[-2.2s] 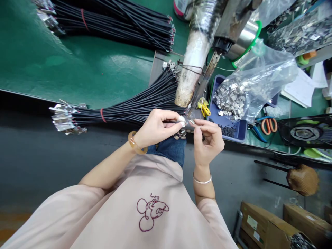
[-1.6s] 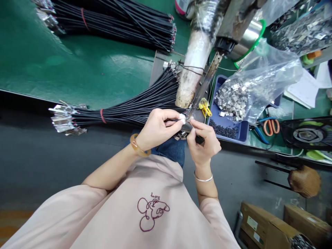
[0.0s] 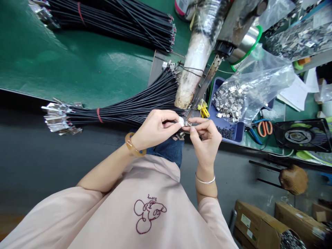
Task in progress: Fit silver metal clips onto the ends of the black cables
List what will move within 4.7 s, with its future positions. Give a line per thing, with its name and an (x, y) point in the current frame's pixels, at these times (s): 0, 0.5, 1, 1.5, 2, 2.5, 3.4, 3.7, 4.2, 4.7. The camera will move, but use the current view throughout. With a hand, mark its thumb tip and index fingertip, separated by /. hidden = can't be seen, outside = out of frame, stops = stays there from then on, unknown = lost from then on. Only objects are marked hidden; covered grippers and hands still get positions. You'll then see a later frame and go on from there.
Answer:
black cable: (169, 122) (170, 123) (171, 119) (172, 122) (169, 125) (171, 124) (172, 121) (172, 121) (172, 123) (166, 132)
silver metal clip: (188, 123) (188, 123) (189, 122) (189, 123) (186, 125) (189, 123) (189, 121) (189, 122) (189, 122) (184, 137)
left hand: (184, 125)/(180, 132) (183, 125)/(182, 131) (183, 122)/(182, 129) (182, 124)/(184, 128) (182, 126)/(184, 128) (184, 125)/(184, 126) (183, 124)/(184, 123) (183, 125)/(183, 125) (182, 125)/(182, 126) (180, 138)/(178, 143)

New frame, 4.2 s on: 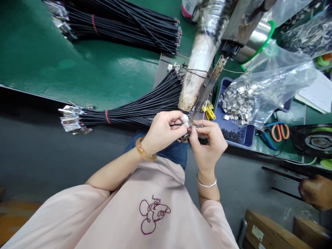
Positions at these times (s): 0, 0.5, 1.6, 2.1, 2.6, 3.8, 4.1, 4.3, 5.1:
black cable: (175, 124) (169, 134) (170, 135) (171, 128) (172, 130) (172, 131) (173, 128) (173, 126) (175, 124)
silver metal clip: (192, 124) (187, 140) (190, 138) (188, 133) (189, 131) (189, 135) (191, 132) (192, 128) (191, 127)
thin solder wire: (205, 111) hidden (233, 95) (230, 86) (211, 105) (207, 113) (206, 115) (205, 116) (206, 113)
left hand: (185, 127)/(186, 128) (183, 140)/(181, 145) (181, 139)/(183, 139) (184, 132)/(181, 136) (183, 133)/(181, 133) (186, 136)/(186, 137) (185, 130)/(186, 133) (186, 127)/(186, 130) (187, 125)/(185, 129)
right hand: (193, 129)/(193, 132) (189, 135)/(193, 139) (229, 128)/(226, 132) (221, 126)/(222, 128) (197, 131)/(193, 133) (194, 129)/(193, 140) (224, 138)/(230, 131) (200, 134)/(201, 134) (195, 129)/(196, 133)

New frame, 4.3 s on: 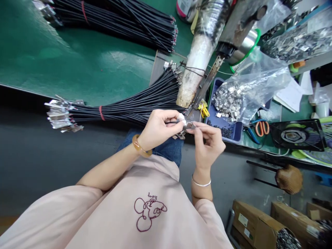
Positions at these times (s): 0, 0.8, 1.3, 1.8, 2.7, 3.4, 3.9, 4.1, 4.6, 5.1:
black cable: (171, 122) (173, 120) (170, 132) hidden hidden hidden hidden hidden hidden hidden
black cable: hidden hidden hidden (179, 111) (172, 128) stops
silver metal clip: (189, 124) (189, 123) (187, 135) hidden hidden hidden hidden hidden hidden hidden
silver metal clip: hidden (220, 114) (220, 114) (217, 117) (193, 125) (188, 124) (196, 126) (194, 125) (189, 128) (190, 123)
thin solder wire: (201, 113) (202, 110) (227, 125) (224, 87) hidden hidden hidden hidden hidden hidden
left hand: (184, 123)/(184, 126) (185, 122)/(183, 125) (181, 135)/(180, 138) (177, 115)/(178, 118) (182, 127)/(182, 129) (184, 130)/(184, 131) (186, 128)/(186, 131) (186, 130)/(186, 132) (183, 131)/(182, 134) (184, 130)/(186, 131)
right hand: (197, 130)/(198, 130) (192, 125)/(193, 128) (240, 135)/(245, 132) (217, 117)/(219, 120) (196, 128)/(195, 127) (189, 128)/(188, 130) (198, 131)/(198, 132) (194, 129)/(195, 130) (193, 133)/(194, 132) (191, 130)/(191, 129)

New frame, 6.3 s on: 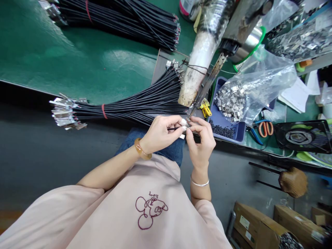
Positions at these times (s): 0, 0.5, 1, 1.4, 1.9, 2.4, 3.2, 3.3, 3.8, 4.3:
black cable: (173, 129) (171, 128) (171, 126) (172, 126) (172, 125) (174, 121) (175, 123) (174, 123) (173, 120) (174, 119)
silver metal clip: (189, 123) (198, 126) (193, 127) (192, 123) (192, 122) (193, 118) (193, 122) (191, 122) (190, 119) (191, 118)
left hand: (184, 128)/(183, 131) (186, 127)/(187, 130) (187, 126)/(186, 129) (185, 126)/(183, 130) (185, 124)/(184, 129) (186, 120)/(181, 126) (186, 124)/(185, 128) (186, 124)/(184, 129) (186, 120)/(186, 123) (187, 120)/(186, 121)
right hand: (189, 130)/(188, 130) (201, 133)/(200, 132) (195, 136)/(196, 134) (195, 133)/(196, 132) (194, 131)/(195, 131) (190, 128)/(189, 131) (193, 128)/(194, 128) (193, 126)/(193, 127) (191, 125)/(191, 126) (191, 124)/(190, 125)

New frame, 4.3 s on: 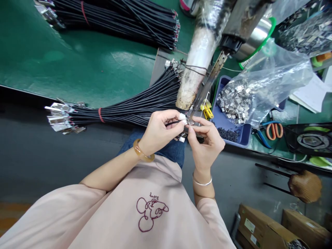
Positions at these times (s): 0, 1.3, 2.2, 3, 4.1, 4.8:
black cable: (172, 122) (172, 123) (172, 125) (168, 135) (169, 131) (171, 131)
silver metal clip: (190, 121) (190, 124) (189, 127) (190, 130) (189, 134) (191, 134)
thin solder wire: (204, 107) (204, 106) (208, 105) (217, 129) (225, 89) (222, 95)
left hand: (185, 123)/(185, 125) (184, 125)/(184, 129) (183, 127)/(181, 132) (180, 136)/(182, 138) (185, 134)/(180, 138) (188, 134)/(184, 137)
right hand: (190, 128)/(189, 129) (189, 129)/(188, 132) (188, 133)/(187, 136) (216, 151)/(212, 156) (217, 126)/(217, 127) (212, 128)/(213, 126)

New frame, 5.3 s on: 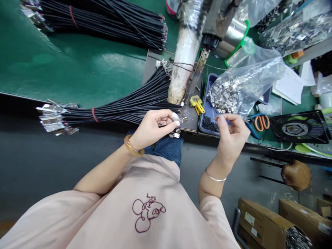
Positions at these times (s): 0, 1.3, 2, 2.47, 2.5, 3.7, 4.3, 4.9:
black cable: (163, 124) (165, 126) (164, 123) (166, 120) (166, 120) (166, 123) (162, 132) hidden
silver metal clip: (184, 120) (182, 120) (181, 120) (182, 118) (182, 118) (182, 121) (176, 135) hidden
thin solder wire: (226, 100) hidden (194, 107) (192, 105) (192, 105) (195, 104) (222, 107) (222, 82)
left hand: (179, 125)/(178, 126) (176, 127)/(174, 129) (178, 122)/(176, 125) (178, 119)/(175, 124) (178, 119)/(175, 123) (176, 121)/(174, 125) (175, 133)/(177, 135) (172, 117)/(174, 119)
right hand: (219, 117)/(216, 120) (183, 123)/(181, 129) (184, 126)/(185, 128) (184, 122)/(184, 124) (184, 122)/(183, 124) (185, 123)/(185, 128) (225, 121)/(228, 117) (217, 115)/(217, 118)

